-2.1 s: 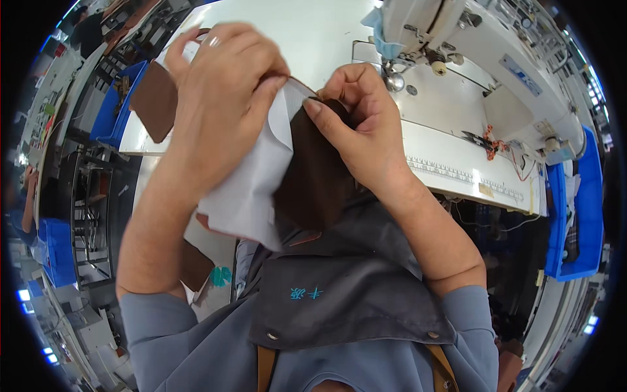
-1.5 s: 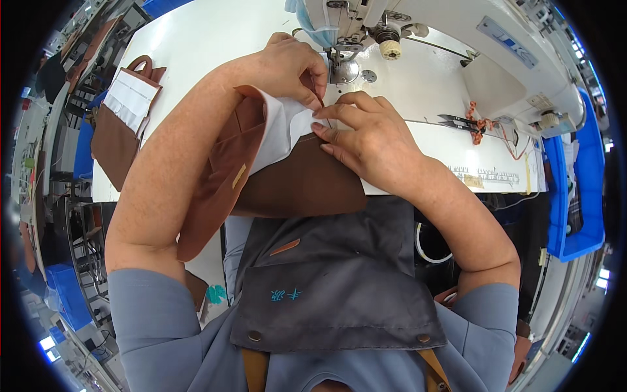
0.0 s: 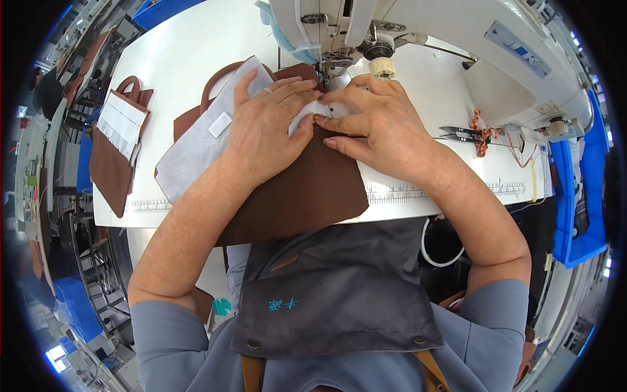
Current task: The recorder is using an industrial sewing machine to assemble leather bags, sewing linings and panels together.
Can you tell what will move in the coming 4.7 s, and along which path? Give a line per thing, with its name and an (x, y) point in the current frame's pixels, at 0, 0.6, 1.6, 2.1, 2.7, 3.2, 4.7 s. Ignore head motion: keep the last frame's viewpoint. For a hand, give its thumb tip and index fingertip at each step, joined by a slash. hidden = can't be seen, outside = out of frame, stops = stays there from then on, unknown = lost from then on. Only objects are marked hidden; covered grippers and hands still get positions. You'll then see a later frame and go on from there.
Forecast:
brown leather bag panel with handle and white lining: (269, 157) (272, 143) (263, 131) (262, 130) (265, 120) (261, 101) (264, 65)
left hand: (303, 117)/(313, 95) (310, 100)/(316, 82) (306, 84)/(310, 78) (308, 85)/(310, 76) (311, 125)/(321, 104) (310, 104)/(320, 85) (320, 110)/(307, 68)
right hand: (333, 142)/(324, 123) (337, 126)/(330, 107) (331, 121)/(325, 102) (332, 123)/(330, 102) (341, 124)/(339, 105) (337, 112)/(340, 84) (340, 115)/(339, 94)

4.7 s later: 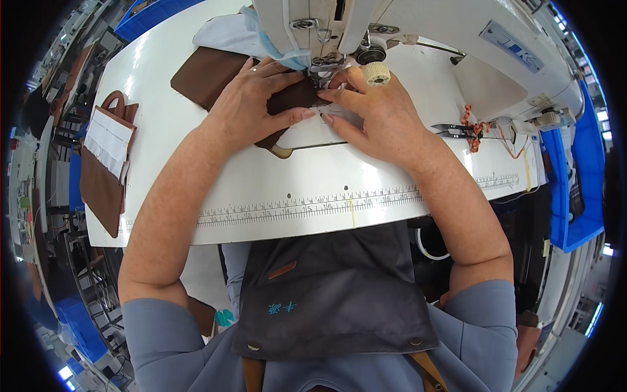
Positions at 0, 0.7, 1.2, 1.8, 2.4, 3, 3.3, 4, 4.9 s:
brown leather bag panel with handle and white lining: (250, 73) (243, 62) (254, 156) (237, 160) (228, 216) (232, 191) (245, 177) (219, 239) (176, 321)
left hand: (310, 116)/(294, 74) (309, 92)/(303, 51) (344, 198)/(308, 133) (209, 140)/(178, 104) (286, 290)/(299, 257) (314, 172)/(302, 112) (208, 103)/(201, 87) (174, 183)/(167, 167) (148, 311)/(136, 316)
right hand: (331, 121)/(329, 98) (419, 357)/(330, 341) outside outside outside outside (348, 354)/(326, 326) (386, 144)/(378, 138) (374, 153)/(369, 147)

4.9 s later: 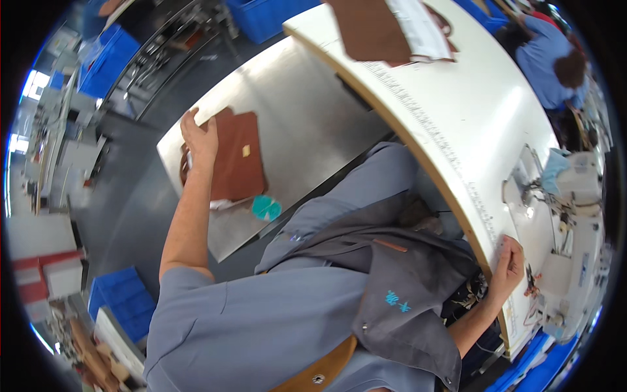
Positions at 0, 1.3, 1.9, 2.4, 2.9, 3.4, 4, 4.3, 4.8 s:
brown leather bag panel with handle and white lining: (227, 157) (284, 195) stops
brown leather bag panel with handle and white lining: (392, 27) (395, 21) (456, 84) (465, 192) (475, 215) (474, 230) (475, 240) (478, 244) (476, 246)
left hand: (210, 119)/(196, 107) outside unknown
right hand: (507, 246)/(505, 241) (415, 57)/(418, 39) (483, 71)/(464, 65) (515, 202)/(508, 192) (533, 226)/(534, 210) (506, 212)/(511, 203) (495, 238)/(520, 230) (497, 243)/(525, 233) (492, 248)/(522, 236)

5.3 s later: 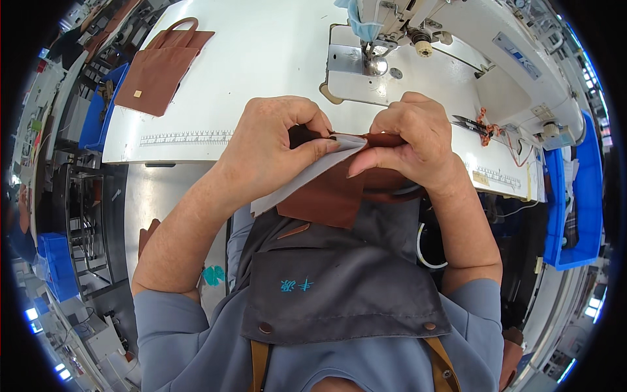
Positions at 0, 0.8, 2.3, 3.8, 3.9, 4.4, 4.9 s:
brown leather bag panel with handle and white lining: (331, 176) (335, 172) (334, 178) (347, 150) (349, 149) (357, 145) (354, 146)
left hand: (329, 146)/(317, 142) (329, 144)/(319, 141) (333, 160)/(333, 146) (352, 70)/(345, 67) (348, 66)/(345, 64) (350, 60)/(344, 60) (350, 58)/(344, 59)
right hand: (352, 180)/(376, 134) (369, 146)/(370, 132) (370, 160)/(372, 152) (380, 82)/(373, 78) (383, 83)/(374, 80) (381, 78)/(373, 72) (380, 76)/(374, 71)

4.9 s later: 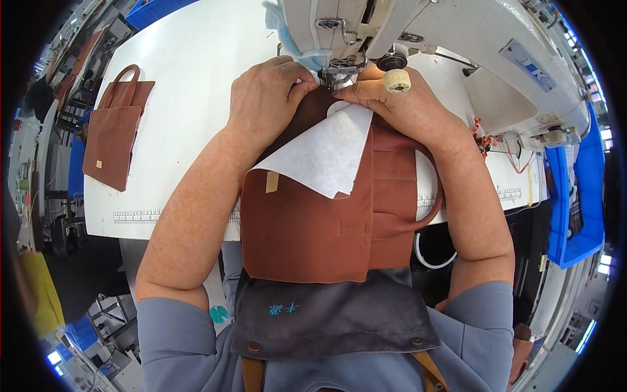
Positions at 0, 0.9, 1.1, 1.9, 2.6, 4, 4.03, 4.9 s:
brown leather bag panel with handle and white lining: (328, 191) (326, 179) (322, 180) (261, 118) (261, 120) (263, 116) (262, 115) (260, 111)
left hand: (310, 83)/(304, 84) (302, 77)/(297, 77) (293, 66)/(285, 57) (318, 120)/(307, 79) (318, 122)/(307, 80) (310, 128)/(321, 104) (307, 126)/(321, 102) (312, 112)/(317, 103)
right hand: (349, 101)/(341, 95) (350, 95)/(358, 88) (360, 95)/(358, 88) (343, 137)/(344, 116) (326, 129)/(328, 102) (357, 120)/(353, 110) (357, 119)/(352, 109) (343, 110)/(342, 105)

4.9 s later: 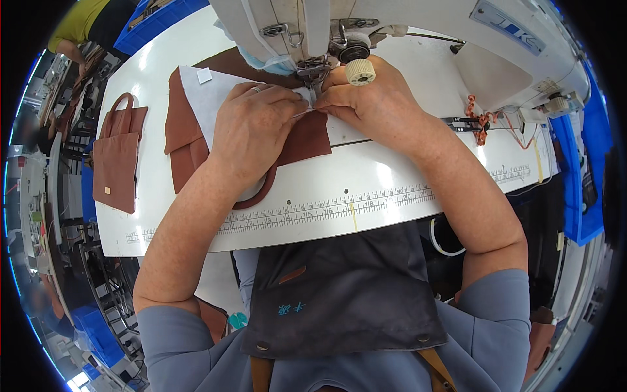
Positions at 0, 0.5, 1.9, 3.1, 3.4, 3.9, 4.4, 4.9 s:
brown leather bag panel with handle and white lining: (245, 122) (242, 115) (243, 105) (239, 178) (260, 212) (252, 210) (244, 214) (249, 213)
left hand: (296, 115)/(300, 105) (295, 105)/(300, 99) (294, 99)/(301, 91) (302, 120)/(299, 121) (227, 143)/(231, 142) (175, 218)/(182, 207) (338, 274)/(312, 223) (227, 178)/(205, 179)
right hand: (327, 109)/(325, 103) (330, 108)/(323, 101) (366, 45)/(354, 68) (360, 61)/(367, 79) (356, 78)/(364, 87) (326, 142)/(304, 145) (299, 159)/(291, 139) (312, 151)/(318, 159)

